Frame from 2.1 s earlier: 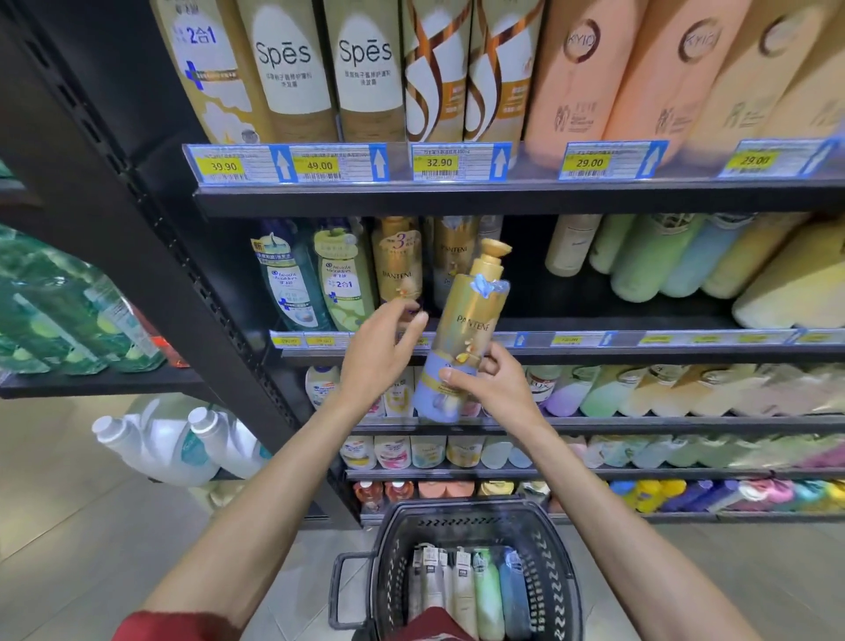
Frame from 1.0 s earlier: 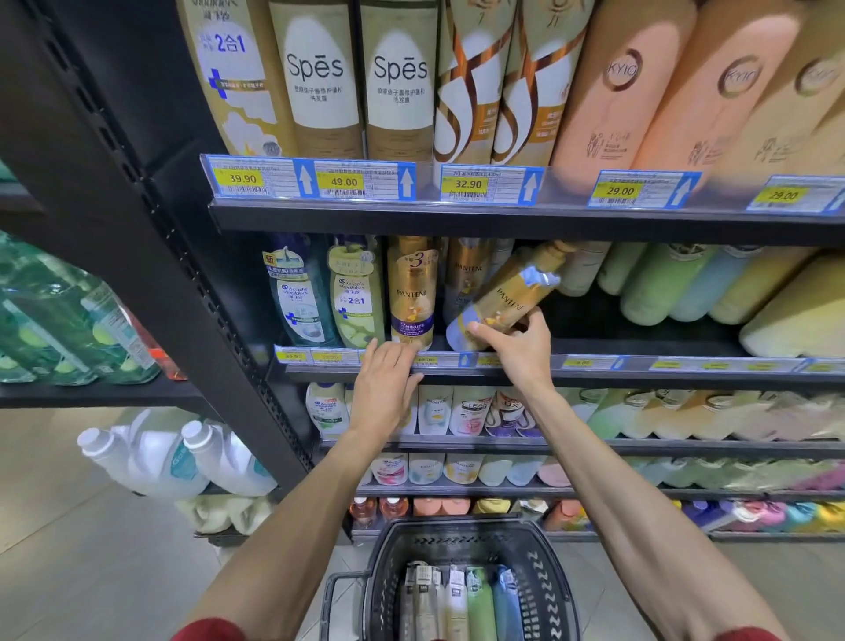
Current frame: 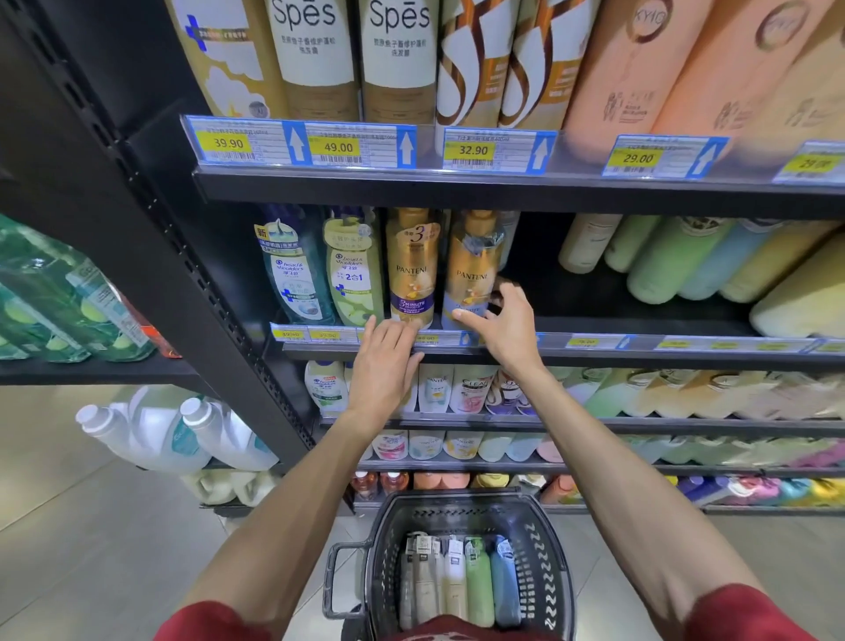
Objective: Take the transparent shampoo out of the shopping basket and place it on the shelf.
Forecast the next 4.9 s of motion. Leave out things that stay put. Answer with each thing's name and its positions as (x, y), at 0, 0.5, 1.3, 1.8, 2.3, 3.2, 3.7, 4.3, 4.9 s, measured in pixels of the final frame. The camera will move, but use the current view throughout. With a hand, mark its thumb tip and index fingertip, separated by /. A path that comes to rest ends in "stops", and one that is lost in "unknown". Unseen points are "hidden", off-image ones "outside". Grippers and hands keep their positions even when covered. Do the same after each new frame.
left hand: (418, 350)/(413, 323) (409, 357)/(413, 327) (436, 357)/(428, 319) (437, 380)/(425, 327) (411, 429)/(397, 385) (426, 551)/(414, 515) (422, 572)/(414, 551) (431, 576)/(418, 561) (435, 579)/(419, 574)
right hand: (454, 310)/(477, 293) (453, 310)/(478, 298) (509, 342)/(515, 304) (517, 382)/(522, 336) (498, 431)/(510, 383) (487, 552)/(504, 523) (462, 573)/(474, 550) (463, 569)/(470, 549) (461, 572)/(465, 554)

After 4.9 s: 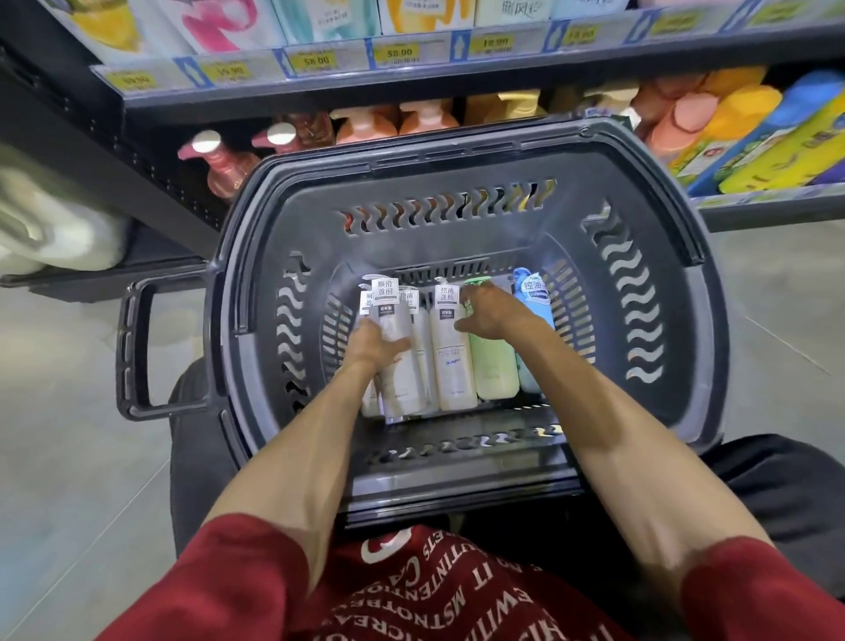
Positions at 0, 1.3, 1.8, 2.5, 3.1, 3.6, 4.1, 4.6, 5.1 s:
translucent lavender pump shampoo bottle: (399, 354) (391, 341) (363, 326) (352, 328) (351, 326) (350, 323) (342, 310) stops
translucent lavender pump shampoo bottle: (370, 391) (370, 391) (370, 391) (370, 391) (370, 391) (370, 391) (370, 391) (377, 361) (387, 354)
left hand: (411, 341)/(384, 338) (414, 330)/(380, 317) (384, 319)/(341, 302) (368, 322)/(329, 300) (367, 323)/(327, 306) (366, 324)/(326, 302) (363, 306)/(313, 291) stops
right hand: (456, 322)/(463, 297) (455, 328)/(462, 314) (426, 321)/(433, 310) (386, 318)/(394, 316) (388, 332)/(389, 316) (383, 336)/(387, 320) (379, 338)/(386, 314) (377, 333)/(387, 312) (368, 335)/(393, 304)

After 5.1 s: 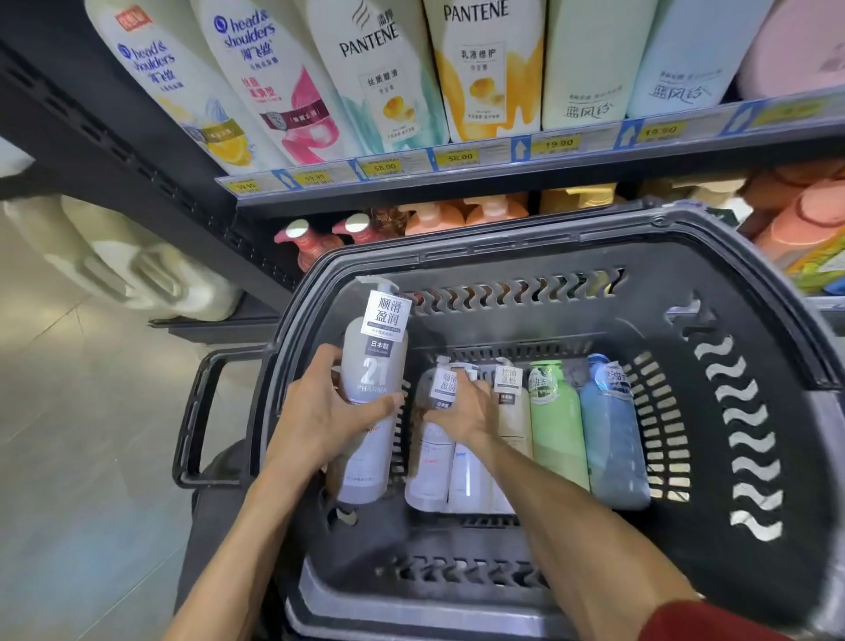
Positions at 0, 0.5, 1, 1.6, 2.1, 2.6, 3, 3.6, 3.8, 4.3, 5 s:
translucent lavender pump shampoo bottle: (370, 399) (380, 404) (397, 383) (147, 224) hidden hidden hidden hidden hidden hidden hidden
translucent lavender pump shampoo bottle: (434, 439) (466, 395) (525, 376) (376, 144) hidden hidden hidden hidden hidden hidden hidden
left hand: (399, 401)/(355, 371) (409, 405)/(368, 377) (423, 384)/(392, 355) (168, 207)/(179, 163) unknown
right hand: (419, 414)/(450, 383) (463, 370)/(497, 352) (525, 349)/(543, 327) (443, 168)/(508, 48) unknown

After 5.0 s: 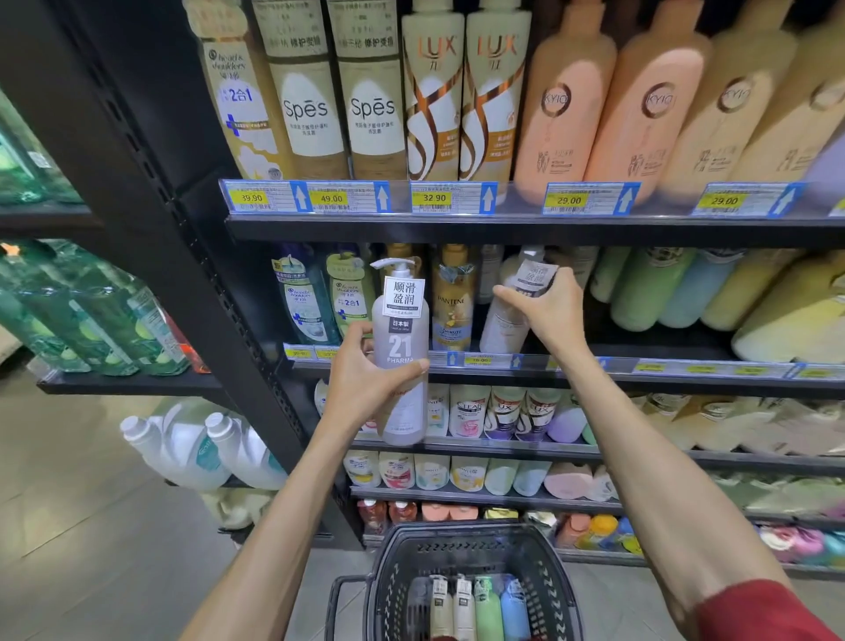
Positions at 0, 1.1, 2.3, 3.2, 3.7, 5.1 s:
translucent lavender pump shampoo bottle: (400, 357) (407, 367) (393, 385) (442, 391) (482, 393) (565, 306)
translucent lavender pump shampoo bottle: (515, 304) (510, 304) (508, 286) (510, 279) stops
left hand: (428, 365)/(387, 333) (437, 372)/(391, 342) (421, 391)/(377, 361) (468, 398)/(431, 364) (508, 408)/(476, 370) (445, 385)/(452, 353)
right hand: (496, 289)/(533, 280) (497, 343)/(525, 319) (504, 318)/(522, 294) (512, 322)/(522, 309) (497, 364)/(504, 338) (580, 296)/(617, 293)

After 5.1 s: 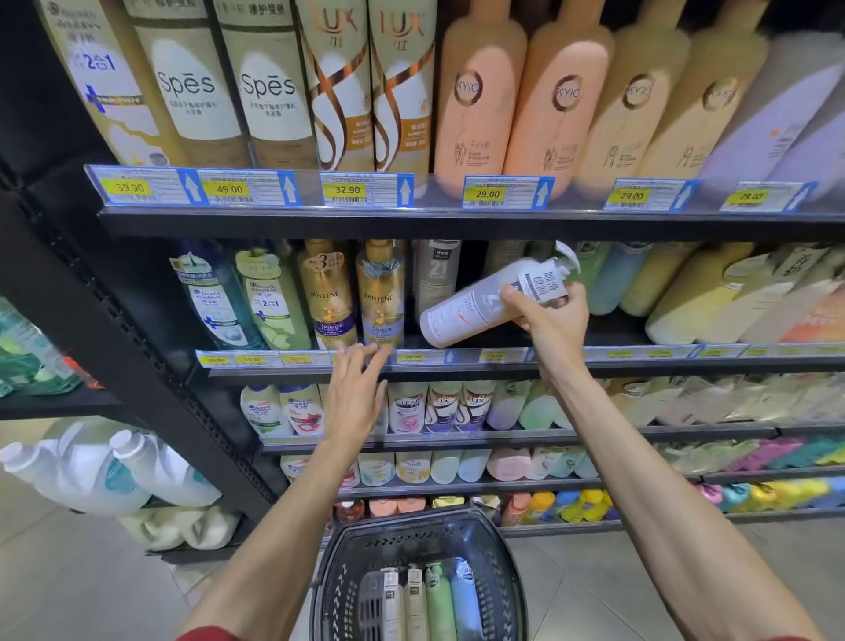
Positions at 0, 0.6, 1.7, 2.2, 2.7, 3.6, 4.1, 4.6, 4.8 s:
translucent lavender pump shampoo bottle: (491, 300) (469, 299) (450, 298) (448, 300) stops
left hand: (377, 385)/(384, 351) (358, 394)/(380, 353) (364, 394)/(379, 353) (361, 393)/(379, 352) (361, 391)/(379, 350) (363, 389)/(379, 350) (377, 382)/(382, 354) (386, 382)/(390, 344) (383, 394)/(387, 352)
right hand: (505, 290)/(540, 286) (467, 295)/(500, 271) (439, 308)/(471, 302) (440, 306)/(460, 267) (442, 303)/(460, 254) (434, 304)/(456, 258) (434, 306)/(457, 273) (450, 328)/(470, 302) (459, 368)/(469, 333)

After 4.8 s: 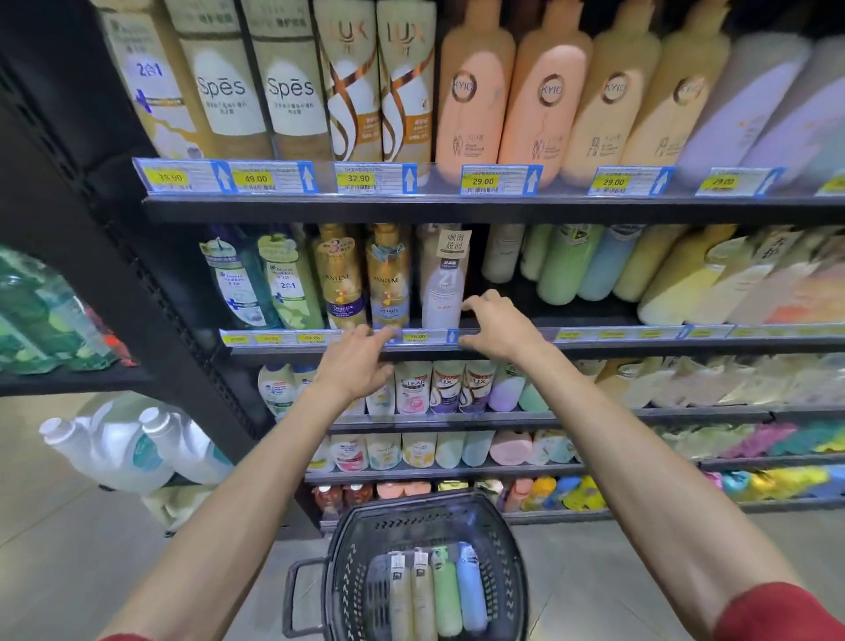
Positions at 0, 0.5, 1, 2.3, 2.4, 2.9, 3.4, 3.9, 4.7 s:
translucent cream pump shampoo bottle: (401, 599) (401, 599) (401, 599) (401, 599) (401, 599) (400, 599) (399, 599) (381, 601) (381, 602)
left hand: (391, 365)/(394, 328) (369, 436)/(366, 395) (373, 483)/(369, 451) (394, 583)/(395, 585) (396, 581)/(395, 581) (406, 590)/(390, 581) (413, 600)/(394, 589) (392, 605)/(370, 594) (392, 605)/(369, 595)
right hand: (459, 340)/(469, 310) (441, 432)/(453, 395) (427, 481)/(439, 449) (426, 572)/(435, 559) (425, 572)/(433, 560) (425, 574)/(428, 564) (421, 574)/(427, 563) (418, 576)/(425, 562) (401, 589)/(421, 562)

